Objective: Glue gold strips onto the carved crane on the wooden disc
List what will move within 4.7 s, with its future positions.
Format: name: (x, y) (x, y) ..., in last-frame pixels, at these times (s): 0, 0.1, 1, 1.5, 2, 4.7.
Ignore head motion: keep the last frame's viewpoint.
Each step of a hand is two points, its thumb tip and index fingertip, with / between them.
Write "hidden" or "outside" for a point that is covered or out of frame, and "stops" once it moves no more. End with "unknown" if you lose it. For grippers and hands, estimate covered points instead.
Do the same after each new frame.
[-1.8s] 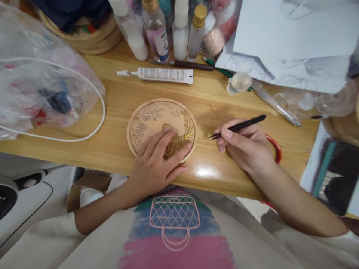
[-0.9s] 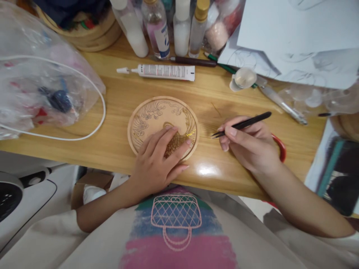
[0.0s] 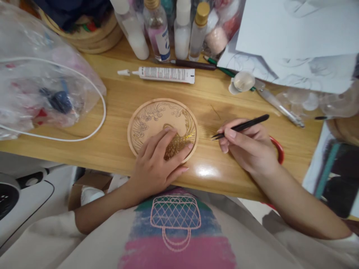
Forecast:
black tweezers: (241, 127) (242, 127) (242, 127) (241, 126) (241, 126) (238, 137)
left hand: (185, 165)/(190, 146) (184, 165)/(188, 144) (187, 165)/(186, 143) (189, 167)/(190, 140) (191, 169)/(191, 141) (100, 198)/(109, 189)
right hand: (226, 132)/(224, 131) (226, 132)/(224, 131) (226, 132)/(224, 132) (227, 131)/(225, 131) (228, 130)/(225, 130) (214, 110)/(214, 102)

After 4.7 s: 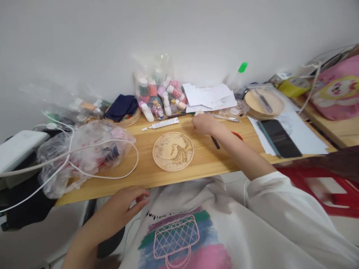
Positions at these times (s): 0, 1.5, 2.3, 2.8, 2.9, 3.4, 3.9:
left hand: (148, 199)/(149, 199) (190, 143)/(190, 146) (187, 147)/(187, 150) stops
right hand: (194, 128)/(193, 126) (192, 145)/(192, 146) (194, 149)/(192, 152) (193, 149)/(192, 151) stops

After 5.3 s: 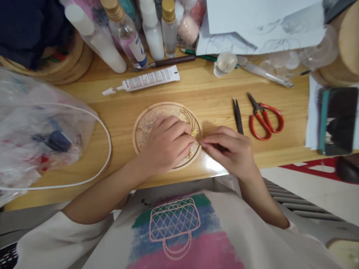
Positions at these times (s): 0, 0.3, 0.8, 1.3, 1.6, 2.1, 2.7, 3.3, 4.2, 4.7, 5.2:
red-handled scissors: (263, 117) (263, 117) (263, 117) (263, 117) (263, 117) (263, 117) (263, 117) (263, 117) (263, 117) (258, 113) (232, 115)
thin gold strip: (199, 143) (199, 142) (198, 140) (198, 139) (198, 140) (197, 140) (199, 139) (201, 140) (200, 139) (186, 105) (204, 66)
left hand: (194, 141)/(191, 144) (193, 141)/(191, 144) (191, 140)/(191, 144) (191, 141)/(189, 141) (187, 140)/(188, 144) (189, 141)/(185, 147) (191, 142)/(193, 140) (198, 140)/(194, 144) (196, 138)/(195, 142) (180, 105)/(183, 109) (207, 63)/(201, 76)
right hand: (203, 145)/(201, 144) (204, 145)/(202, 145) (206, 144)/(202, 144) (207, 143)/(204, 144) (207, 144)/(202, 145) (206, 145)/(202, 145) (207, 145)/(203, 145) (207, 144)/(203, 144) (253, 121)/(248, 119) (261, 124)/(263, 122) (210, 115)/(221, 117)

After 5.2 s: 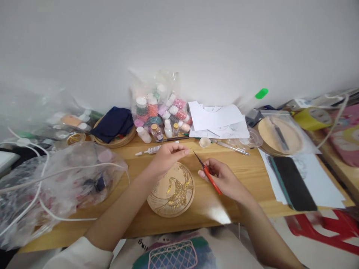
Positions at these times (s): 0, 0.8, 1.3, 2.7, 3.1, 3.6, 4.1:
red-handled scissors: (208, 173) (206, 170) (205, 172) (231, 166) (240, 176) stops
white glue tube: (156, 149) (156, 149) (156, 149) (156, 149) (156, 149) (153, 150) (163, 163)
left hand: (191, 151)/(190, 153) (194, 153)/(191, 155) (192, 153)/(190, 156) (176, 184)/(178, 188) (167, 165)/(170, 168) (144, 159)/(147, 161) (155, 171)/(156, 171)
right hand: (195, 173)/(203, 173) (196, 169)/(206, 173) (193, 169)/(205, 173) (224, 173)/(225, 167) (192, 158)/(191, 155) (162, 148)/(163, 148) (175, 167)/(174, 161)

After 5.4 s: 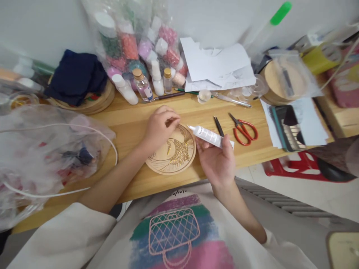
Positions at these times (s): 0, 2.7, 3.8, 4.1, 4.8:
white glue tube: (211, 137) (207, 141) (215, 140) (219, 131) (253, 118)
thin gold strip: (182, 122) (178, 114) (178, 115) (178, 115) (209, 121)
left hand: (178, 119)/(179, 120) (175, 114)/(177, 116) (174, 114)/(177, 116) (174, 115)/(177, 116) (206, 127)/(216, 131)
right hand: (224, 134)/(203, 128) (195, 133)/(197, 138) (207, 132)/(208, 136) (217, 123)/(215, 130) (249, 117)/(237, 116)

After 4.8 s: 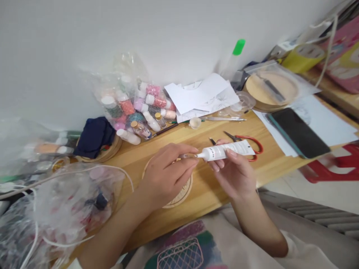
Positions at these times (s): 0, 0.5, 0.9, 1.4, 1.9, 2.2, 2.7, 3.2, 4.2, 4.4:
black tweezers: (213, 142) (213, 142) (213, 142) (213, 142) (214, 143) (215, 143) (215, 143) (232, 150) (194, 141) (193, 141)
white glue tube: (227, 151) (228, 151) (228, 151) (229, 151) (220, 148) (175, 130) (147, 145) (143, 148) stops
thin gold strip: (194, 156) (194, 156) (193, 156) (192, 155) hidden hidden hidden hidden (177, 141) (175, 141)
left hand: (192, 162)/(201, 166) (196, 163)/(201, 164) (196, 162)/(200, 164) (195, 160)/(198, 164) (192, 158)/(193, 164) (166, 149)/(168, 149) (141, 159)/(144, 160) (169, 153)/(172, 154) (172, 144)/(175, 144) (171, 143)/(176, 143)
right hand: (226, 148)/(219, 145) (226, 148)/(220, 144) (225, 150)/(220, 144) (224, 150)/(220, 146) (209, 146)/(207, 142) (188, 135)/(190, 137) (215, 146)/(213, 142) (225, 137)/(221, 133) (179, 143)/(178, 139) (180, 144)/(177, 141)

